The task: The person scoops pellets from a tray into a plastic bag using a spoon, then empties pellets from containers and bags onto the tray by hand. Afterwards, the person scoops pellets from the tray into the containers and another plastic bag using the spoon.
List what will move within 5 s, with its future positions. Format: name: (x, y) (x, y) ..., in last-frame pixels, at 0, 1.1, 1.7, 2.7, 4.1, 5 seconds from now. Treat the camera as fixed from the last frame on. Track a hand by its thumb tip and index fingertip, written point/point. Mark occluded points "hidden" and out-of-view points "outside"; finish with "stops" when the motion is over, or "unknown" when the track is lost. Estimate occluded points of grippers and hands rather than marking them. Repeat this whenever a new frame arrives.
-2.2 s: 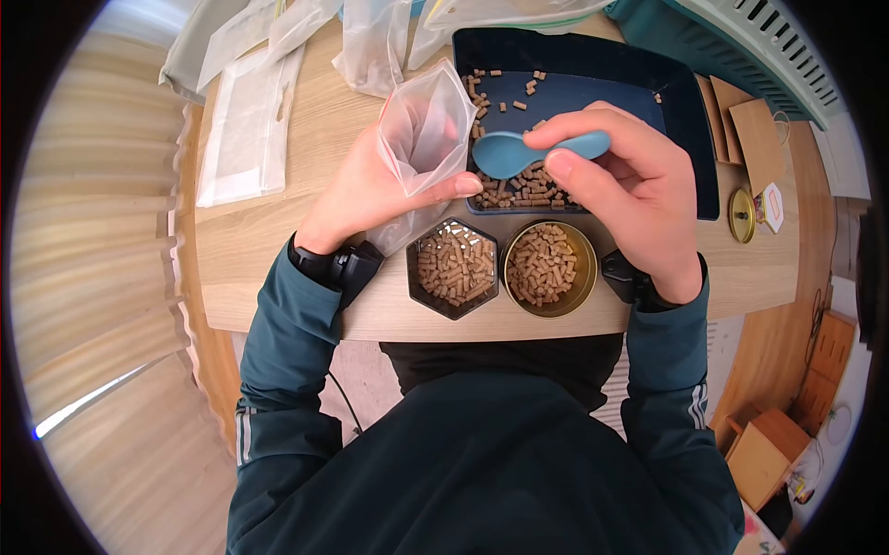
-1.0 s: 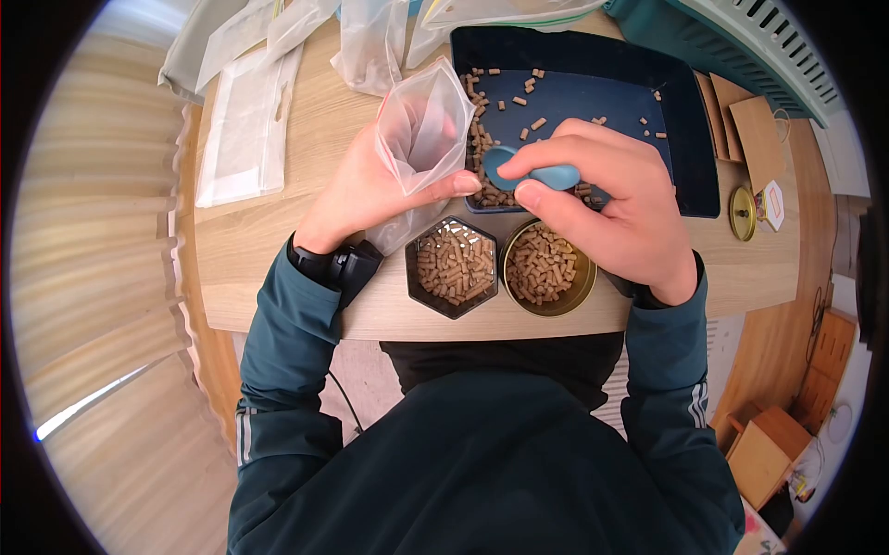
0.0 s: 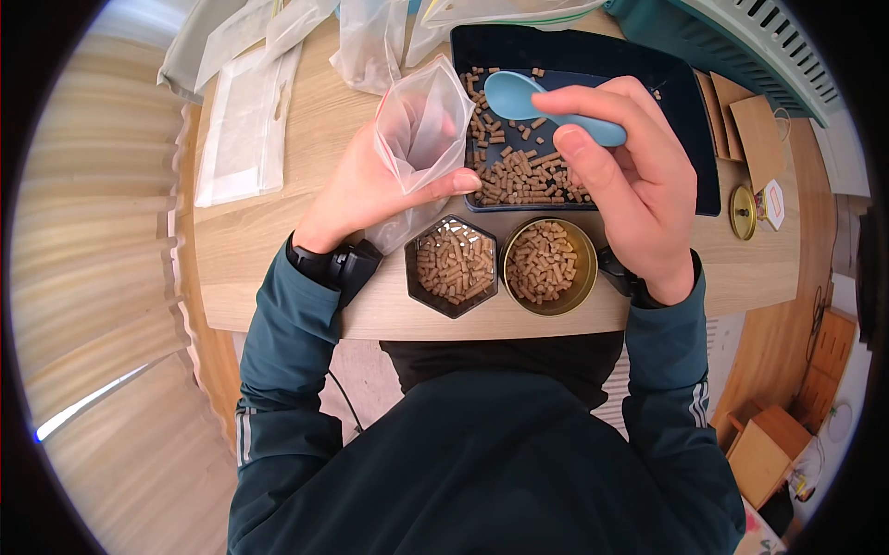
light blue plastic spoon: (545, 108) (537, 121) (529, 135) (514, 161) (542, 104) (507, 148)
right hand: (560, 143)/(551, 112) (554, 138)/(548, 109) (545, 161)/(533, 129) (527, 184)/(521, 162) (552, 130)/(544, 101) (517, 179)/(519, 148)

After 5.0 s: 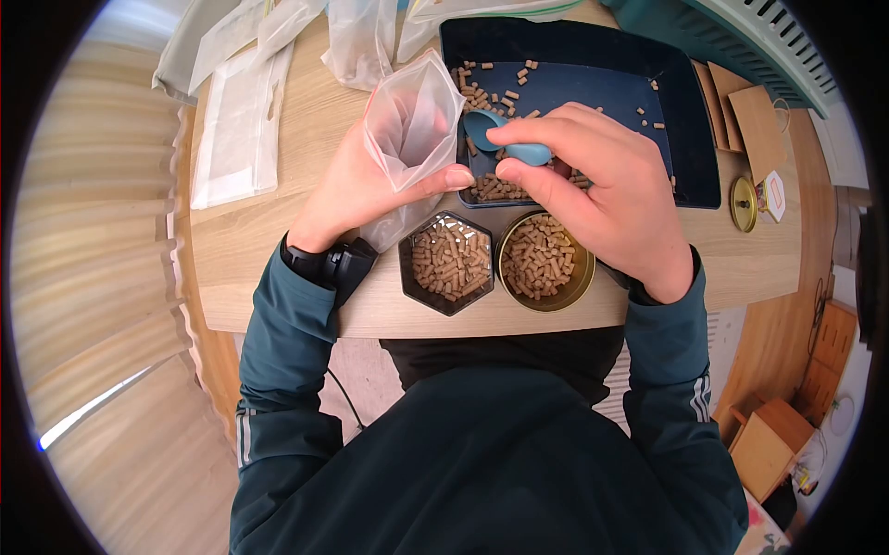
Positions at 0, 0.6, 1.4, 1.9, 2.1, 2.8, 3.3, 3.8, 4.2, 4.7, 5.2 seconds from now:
light blue plastic spoon: (501, 140) (525, 142) (515, 121) (508, 125) (526, 125) (507, 131) (505, 133) (504, 125) (565, 104) (533, 150) (543, 141)
right hand: (513, 172)/(513, 140) (555, 118)/(533, 113) (546, 146)/(521, 121) (534, 156)/(518, 133) (543, 149)/(529, 126) (529, 167)/(517, 144) (531, 164)/(517, 140) (529, 160)/(515, 135) (569, 108)/(566, 98) (550, 135)/(536, 135) (601, 95)/(566, 102)

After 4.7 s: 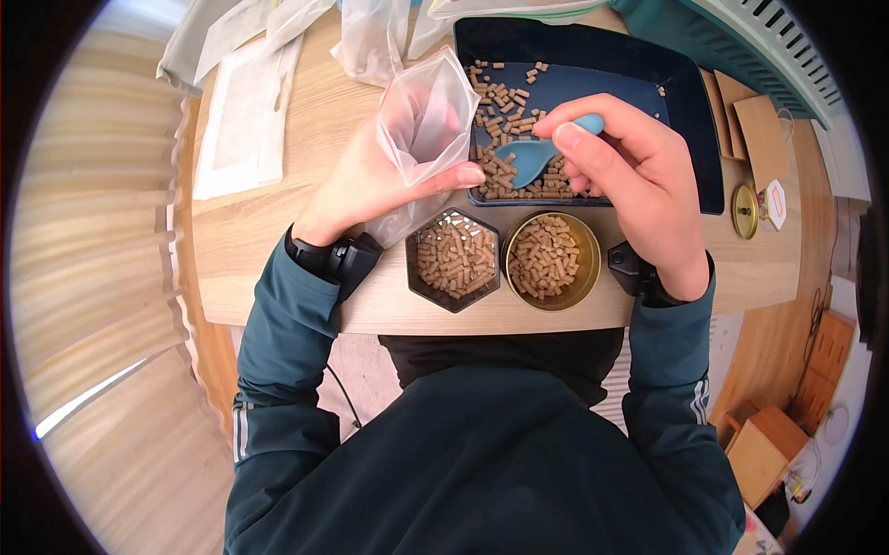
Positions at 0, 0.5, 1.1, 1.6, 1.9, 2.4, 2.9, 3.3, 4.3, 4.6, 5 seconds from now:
light blue plastic spoon: (547, 150) (558, 141) (582, 61) (535, 157) (544, 153) (575, 93) (567, 108) (530, 161) (558, 68) (549, 148) (539, 161)
right hand: (565, 135)/(550, 135) (616, 99)/(581, 104) (621, 110)/(598, 76) (559, 155)/(545, 146) (581, 127)/(556, 126) (669, 97)/(627, 71) (583, 117)/(576, 93) (553, 171)/(538, 154) (627, 138)/(595, 81) (565, 147)/(557, 136) (560, 166)/(545, 155)

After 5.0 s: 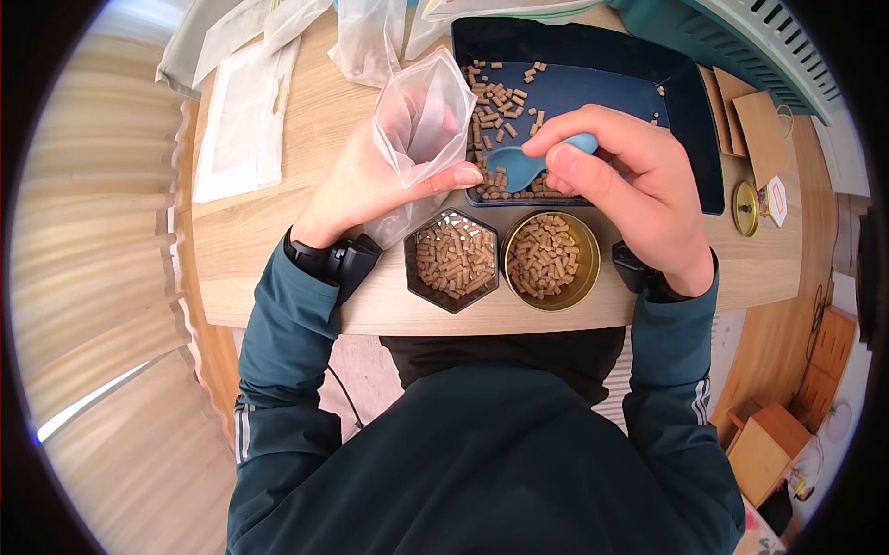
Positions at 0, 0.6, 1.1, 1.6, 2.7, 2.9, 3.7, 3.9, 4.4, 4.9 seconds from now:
light blue plastic spoon: (536, 160) (543, 140) (526, 141) (550, 139) (518, 118) (526, 151) (553, 62) (546, 66) (532, 149) (542, 150)
right hand: (557, 165)/(542, 154) (588, 115)/(559, 110) (558, 147)/(546, 139) (597, 108)/(565, 110) (545, 157)/(530, 130) (553, 155)/(537, 141) (679, 122)/(613, 72) (639, 138)/(590, 77) (560, 149)/(548, 140) (584, 119)/(555, 124)

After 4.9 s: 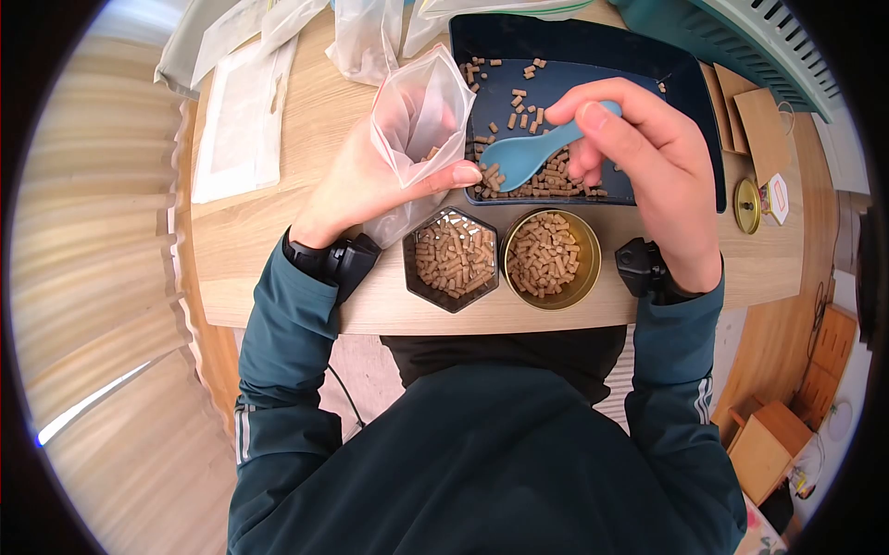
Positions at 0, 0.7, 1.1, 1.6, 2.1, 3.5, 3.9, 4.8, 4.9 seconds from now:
light blue plastic spoon: (543, 147) (560, 73) (541, 101) (538, 152) (575, 82) (544, 146) (573, 73) (624, 136) (602, 151)
right hand: (585, 116)/(556, 121) (654, 130)/(602, 78) (564, 124)/(555, 102) (568, 143)/(547, 137) (680, 88)/(630, 57) (587, 114)/(558, 119) (676, 92)/(622, 60) (628, 88)/(624, 97) (606, 104)/(598, 112)

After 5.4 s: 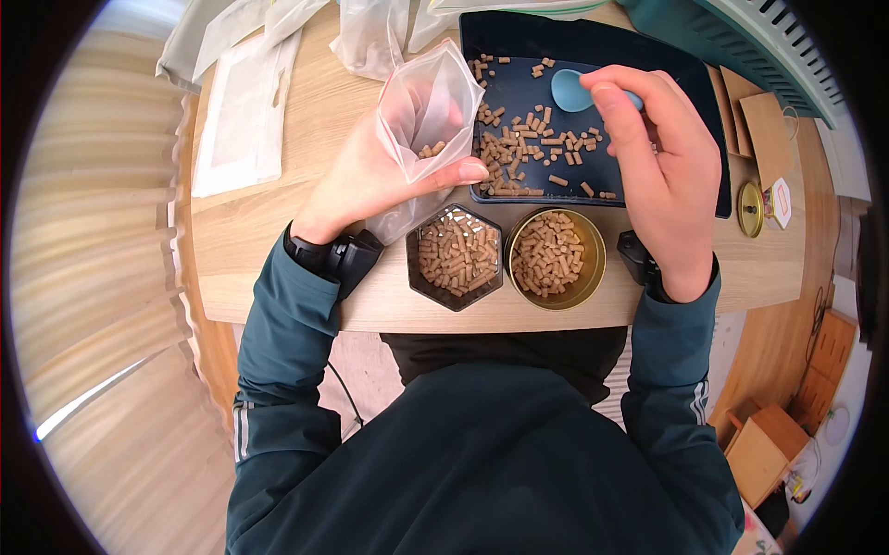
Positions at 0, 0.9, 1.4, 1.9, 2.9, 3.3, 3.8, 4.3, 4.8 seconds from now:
light blue plastic spoon: (590, 94) (541, 145) (574, 84) (550, 73) (556, 132) (549, 160) (546, 157) (550, 165) (560, 143)
right hand: (603, 101)/(597, 88) (563, 158)/(553, 138) (626, 101)/(605, 70) (606, 124)/(591, 74) (567, 164)/(540, 128) (566, 156)/(554, 140) (570, 155)/(555, 138) (569, 163)/(556, 154) (586, 131)/(567, 125)

